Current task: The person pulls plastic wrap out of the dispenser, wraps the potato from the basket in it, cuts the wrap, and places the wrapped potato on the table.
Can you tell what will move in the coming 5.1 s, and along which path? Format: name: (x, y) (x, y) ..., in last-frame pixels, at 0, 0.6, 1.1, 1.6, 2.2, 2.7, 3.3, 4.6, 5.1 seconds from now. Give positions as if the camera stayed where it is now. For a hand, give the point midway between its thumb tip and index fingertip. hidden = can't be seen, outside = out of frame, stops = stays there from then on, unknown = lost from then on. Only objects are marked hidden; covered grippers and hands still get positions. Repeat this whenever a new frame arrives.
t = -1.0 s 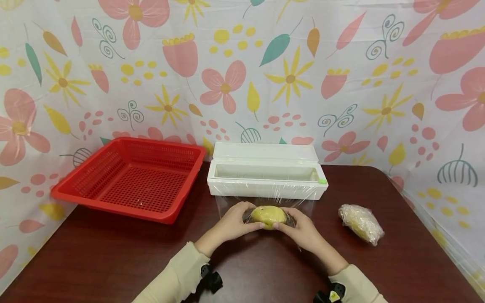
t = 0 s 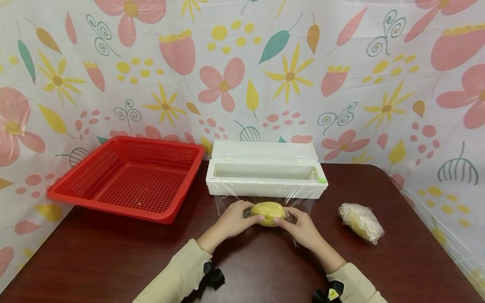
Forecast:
clear plastic wrap sheet: (267, 199) (264, 197) (264, 196) (264, 196) (262, 195) (262, 195) (268, 200) (276, 205) (281, 207)
right hand: (285, 214) (285, 214) (284, 215) (284, 214) (286, 215) (285, 212) (286, 211) (328, 180) (328, 181)

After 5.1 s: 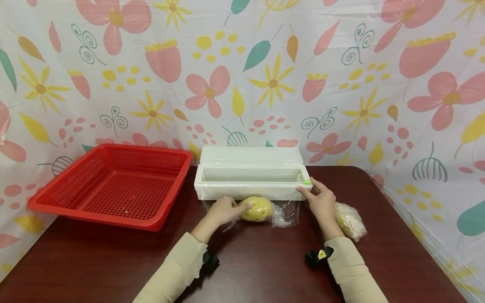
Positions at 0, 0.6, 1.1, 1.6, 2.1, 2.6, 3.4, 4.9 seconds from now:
left hand: (249, 211) (257, 201) (279, 187) (306, 177) (316, 183) (319, 183) (315, 184) (277, 184)

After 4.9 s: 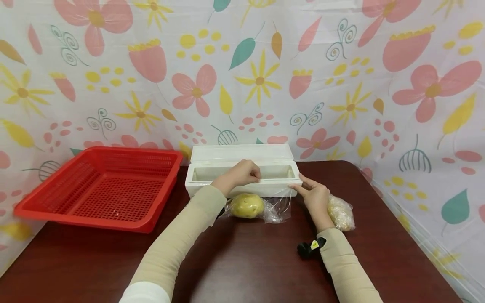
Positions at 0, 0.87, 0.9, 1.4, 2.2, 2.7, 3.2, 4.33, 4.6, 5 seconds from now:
clear plastic wrap sheet: (256, 205) (256, 205) (256, 205) (256, 205) (256, 205) (256, 205) (256, 205) (244, 215) stops
left hand: (267, 181) (251, 182) (250, 182) (228, 180) (206, 181) (195, 179) (196, 176) (254, 196) stops
right hand: (303, 180) (303, 180) (303, 179) (304, 179) (303, 179) (302, 179) (303, 179) (300, 189) (300, 191) (301, 196)

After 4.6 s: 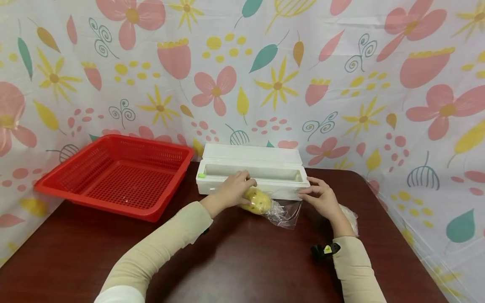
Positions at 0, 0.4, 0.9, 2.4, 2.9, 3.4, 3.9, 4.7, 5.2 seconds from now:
yellow potato: (256, 201) (256, 201) (256, 202) (256, 206) (251, 215) (249, 221) (247, 226) (245, 228) (244, 229)
clear plastic wrap sheet: (269, 206) (269, 206) (268, 205) (261, 211) (258, 217) (259, 221) (260, 225) (257, 225) (255, 225)
left hand: (262, 196) (264, 197) (262, 200) (266, 206) (259, 216) (256, 223) (254, 228) stops
right hand: (308, 196) (309, 200) (311, 190) (268, 203) (270, 209) (285, 217) (297, 222) (300, 225) (273, 236)

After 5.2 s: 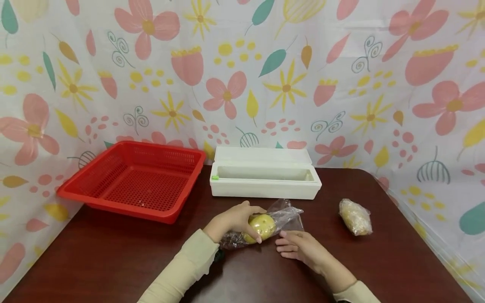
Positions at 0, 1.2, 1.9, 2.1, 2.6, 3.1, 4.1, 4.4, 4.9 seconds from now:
clear plastic wrap sheet: (270, 223) (270, 225) (269, 223) (269, 223) (266, 221) (260, 224) (260, 228) stops
right hand: (287, 234) (293, 211) (294, 209) (292, 207) (283, 208) (274, 215) (276, 221) (273, 223) (268, 229)

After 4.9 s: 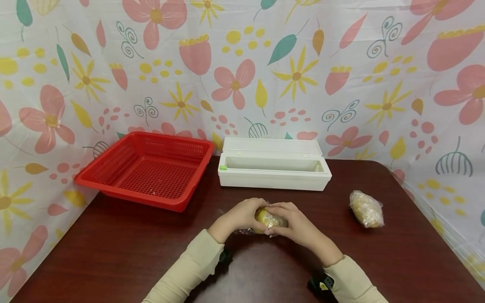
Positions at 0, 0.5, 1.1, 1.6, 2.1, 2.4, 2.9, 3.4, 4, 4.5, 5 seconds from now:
clear plastic wrap sheet: (268, 221) (257, 222) (255, 221) (254, 220) (255, 219) (257, 219) (259, 219) stops
left hand: (277, 219) (266, 210) (253, 205) (244, 215) (247, 209) (252, 209) (259, 207) (263, 206) (262, 196) (260, 208) (262, 211)

